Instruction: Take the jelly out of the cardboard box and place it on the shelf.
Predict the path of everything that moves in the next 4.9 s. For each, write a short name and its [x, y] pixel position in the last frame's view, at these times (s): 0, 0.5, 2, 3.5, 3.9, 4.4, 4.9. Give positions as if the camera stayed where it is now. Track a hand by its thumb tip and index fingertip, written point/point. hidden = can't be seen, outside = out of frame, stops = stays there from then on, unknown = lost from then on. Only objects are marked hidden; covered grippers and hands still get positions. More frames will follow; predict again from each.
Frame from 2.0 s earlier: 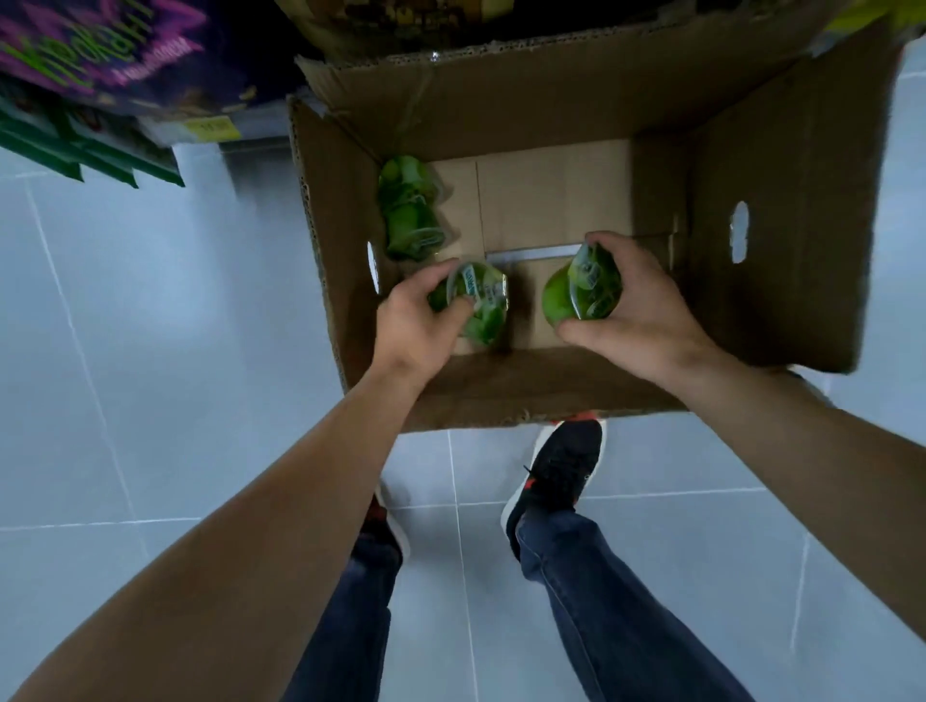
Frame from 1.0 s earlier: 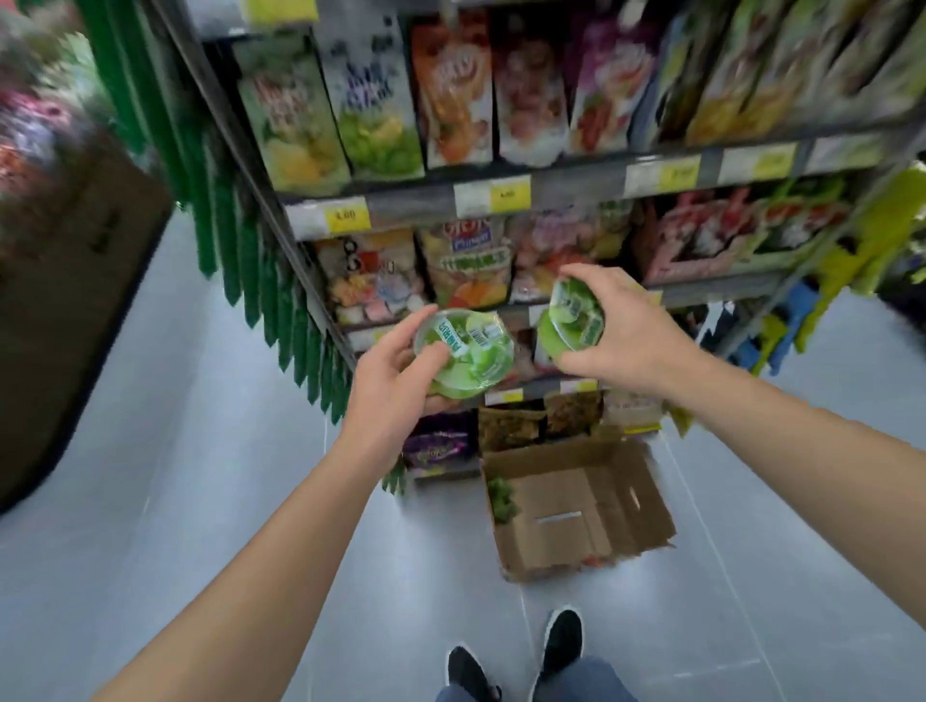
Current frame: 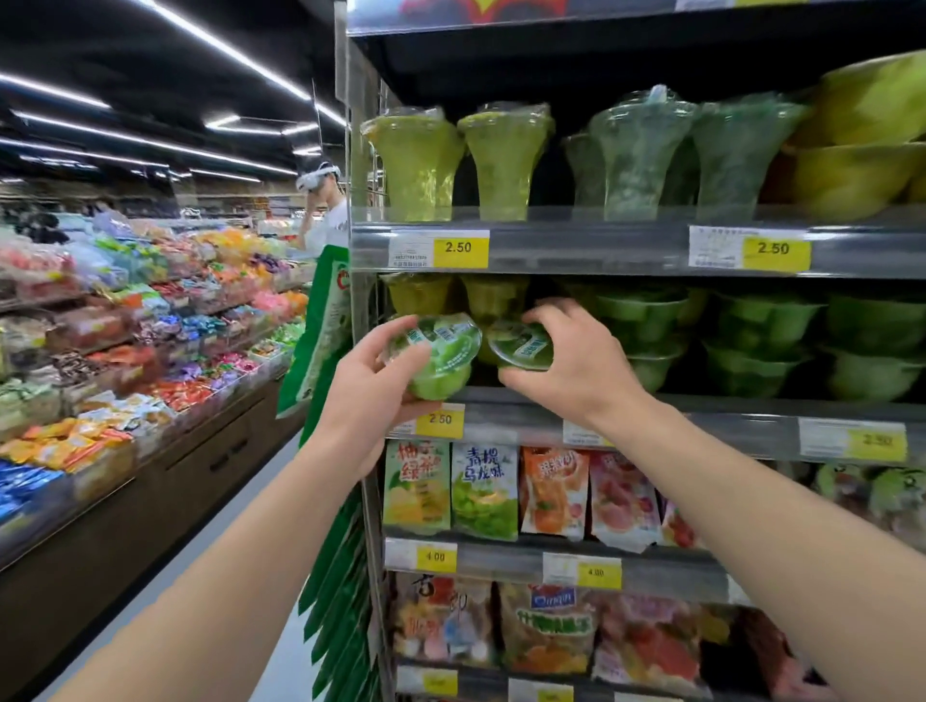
green jelly cup: [435, 356] [439, 331] [526, 313] hidden hidden hidden hidden
green jelly cup: [519, 346] [512, 357] [529, 365] stops
left hand: [430, 347]/[424, 319] [457, 337]/[424, 297] [536, 342]/[505, 316] outside outside outside outside
right hand: [500, 372]/[521, 318] [488, 367]/[511, 322] [550, 395]/[580, 316] outside outside outside outside

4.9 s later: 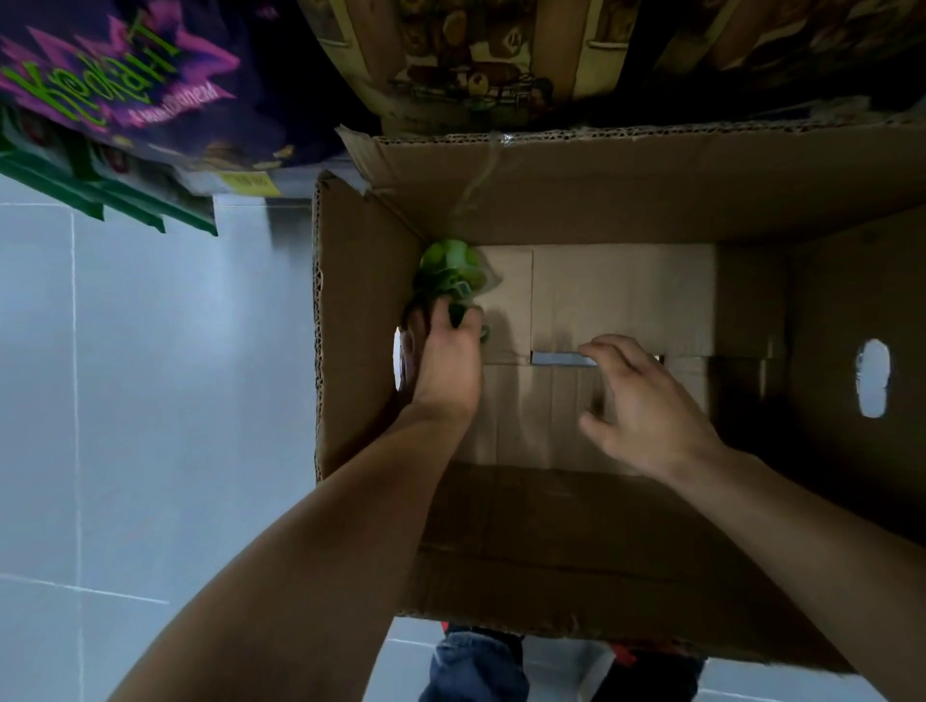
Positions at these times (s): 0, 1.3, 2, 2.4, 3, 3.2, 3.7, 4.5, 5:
green jelly cup: [454, 317] [614, 375] hidden hidden hidden hidden hidden hidden hidden
green jelly cup: [451, 269] [481, 285] hidden hidden hidden hidden hidden hidden hidden
left hand: [455, 343]/[469, 309] [469, 300]/[468, 252] unknown
right hand: [573, 412]/[577, 338] [598, 422]/[620, 319] unknown

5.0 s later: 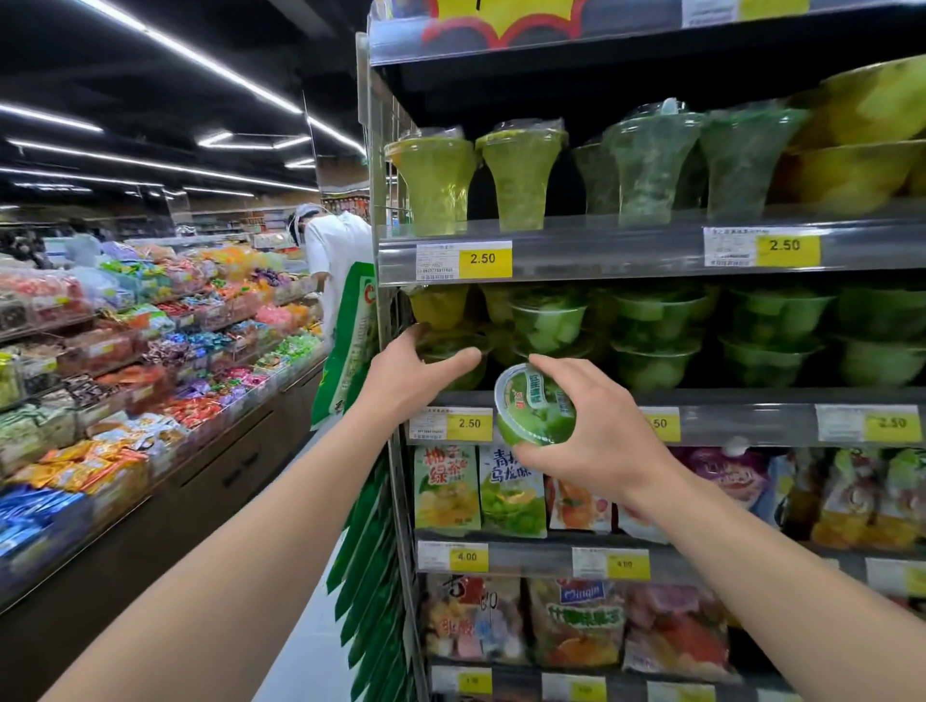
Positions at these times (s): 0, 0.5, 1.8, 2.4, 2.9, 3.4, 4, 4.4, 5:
green jelly cup: [534, 405] [482, 384] [446, 323] stops
green jelly cup: [453, 360] [432, 360] [432, 360] [432, 360] [445, 365] [445, 366] [448, 366] [445, 366] [440, 368]
left hand: [478, 348]/[437, 325] [473, 410]/[470, 376] [424, 356]/[409, 291] [415, 364]/[416, 300] [439, 367]/[442, 354] [432, 354]/[434, 357] [434, 359]/[436, 357] [432, 361]/[433, 360] [418, 354]/[424, 357]
right hand: [512, 445]/[529, 347] [455, 427]/[472, 327] [473, 375]/[478, 313] [475, 397]/[475, 337] [475, 320]/[461, 297] [474, 307]/[470, 306] [468, 302]/[467, 302] stops

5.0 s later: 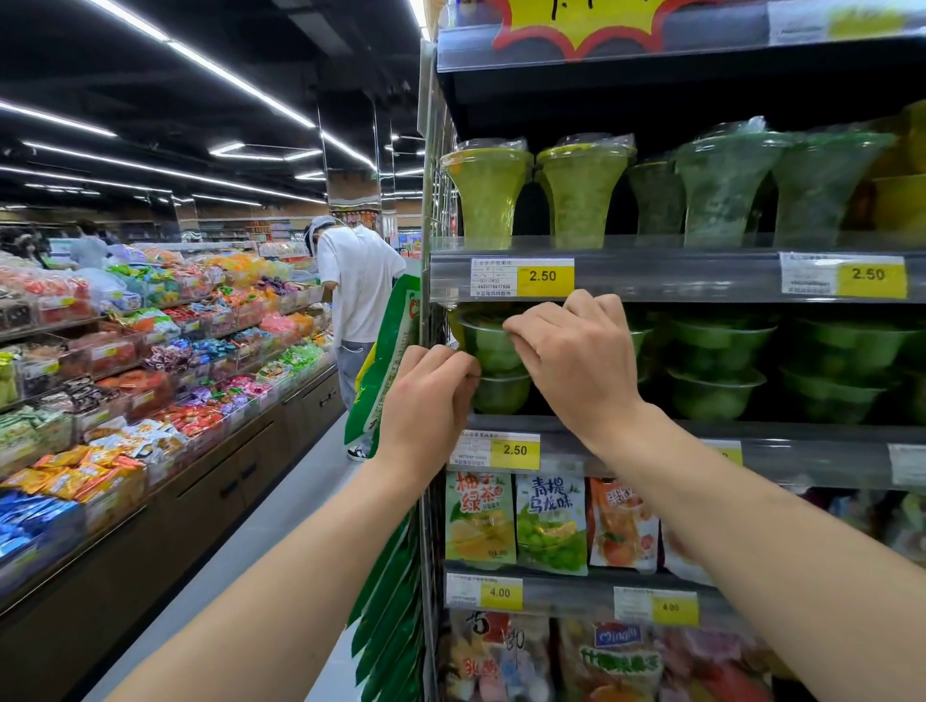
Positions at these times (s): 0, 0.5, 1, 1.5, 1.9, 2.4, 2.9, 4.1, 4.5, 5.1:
green jelly cup: [637, 342] [637, 342] [637, 342] [637, 342] [637, 342] [641, 337] [618, 341] [597, 341] stops
green jelly cup: [616, 395] [616, 395] [616, 395] [616, 395] [616, 395] [615, 392] [601, 394] [567, 393] stops
left hand: [462, 374]/[468, 377] [477, 384]/[481, 376] [473, 379]/[477, 378] [472, 388]/[469, 370] [566, 402]/[568, 381] [576, 388]/[588, 382] [566, 385]/[575, 383] [704, 390]/[708, 372] [687, 386]/[688, 389] [710, 380]/[709, 365]
right hand: [522, 316]/[519, 326] [549, 329]/[539, 315] [531, 353]/[508, 323] [564, 359]/[548, 318] [651, 350]/[633, 319] [632, 335]/[624, 322] [627, 337]/[614, 322] [748, 356]/[740, 321] [751, 341]/[737, 330] [828, 347]/[801, 326]

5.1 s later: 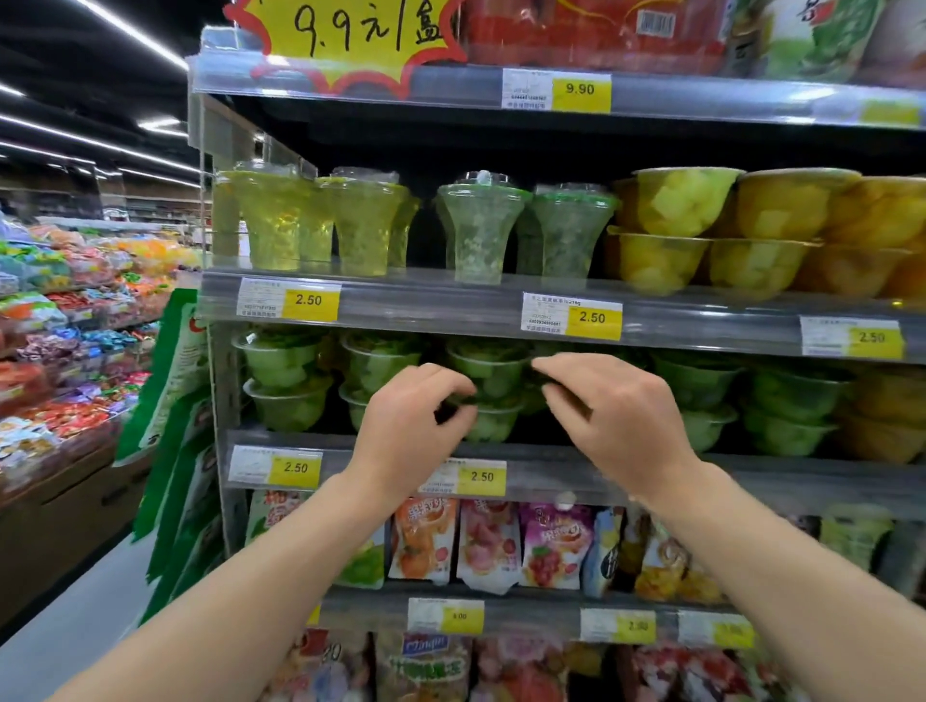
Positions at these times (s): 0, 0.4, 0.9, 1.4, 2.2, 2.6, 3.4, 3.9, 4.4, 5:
left hand: [468, 406]/[469, 392] [563, 419]/[569, 396] [589, 417]/[589, 414] [584, 416]/[581, 410] [665, 416]/[666, 400] [701, 416]/[691, 415] [690, 414]/[686, 419] [716, 416]/[713, 405] [786, 441]/[788, 426] [768, 430]/[781, 435]
right hand: [552, 381]/[537, 360] [657, 389]/[650, 359] [636, 368]/[621, 361] [636, 365]/[622, 359] [762, 388]/[751, 364] [752, 383]/[733, 358] [737, 380]/[721, 365] [826, 398]/[809, 380] [858, 396]/[846, 369] [844, 394]/[834, 378]

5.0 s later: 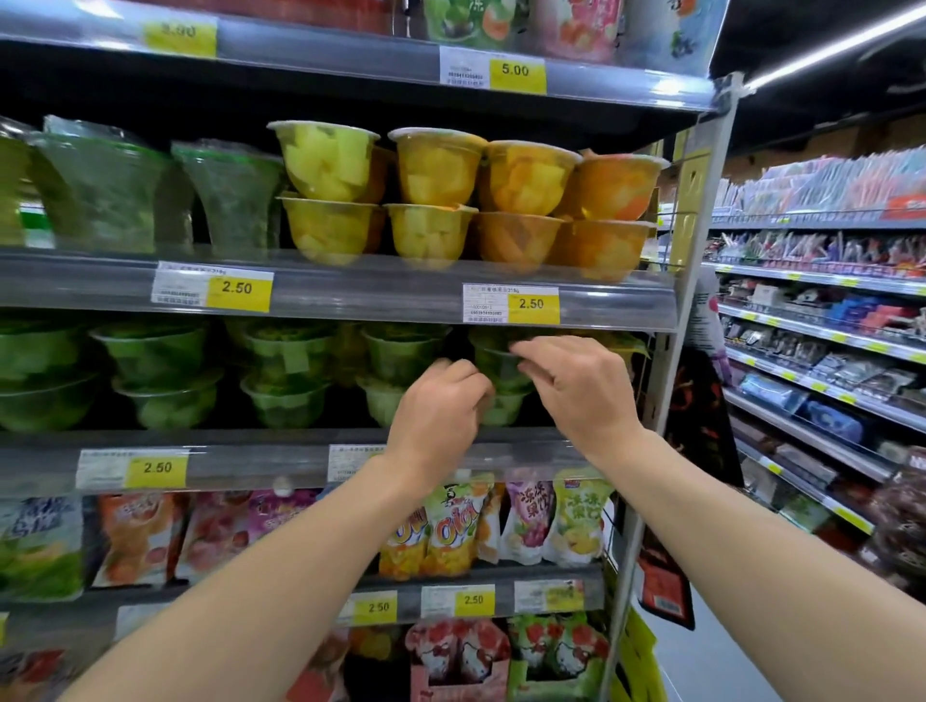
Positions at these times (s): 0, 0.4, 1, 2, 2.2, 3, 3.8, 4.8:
left hand: [473, 400]/[480, 404] [481, 391]/[480, 396] [584, 407]/[590, 387] [561, 403]/[571, 397] [570, 399]/[575, 396] [587, 358]/[585, 326] [612, 201]/[605, 201] [620, 215]/[615, 220]
right hand: [527, 361]/[519, 345] [521, 358]/[512, 335] [627, 365]/[613, 342] [620, 362]/[613, 345] [622, 367]/[619, 346] [637, 361]/[632, 332] [649, 154]/[618, 128] [649, 173]/[626, 166]

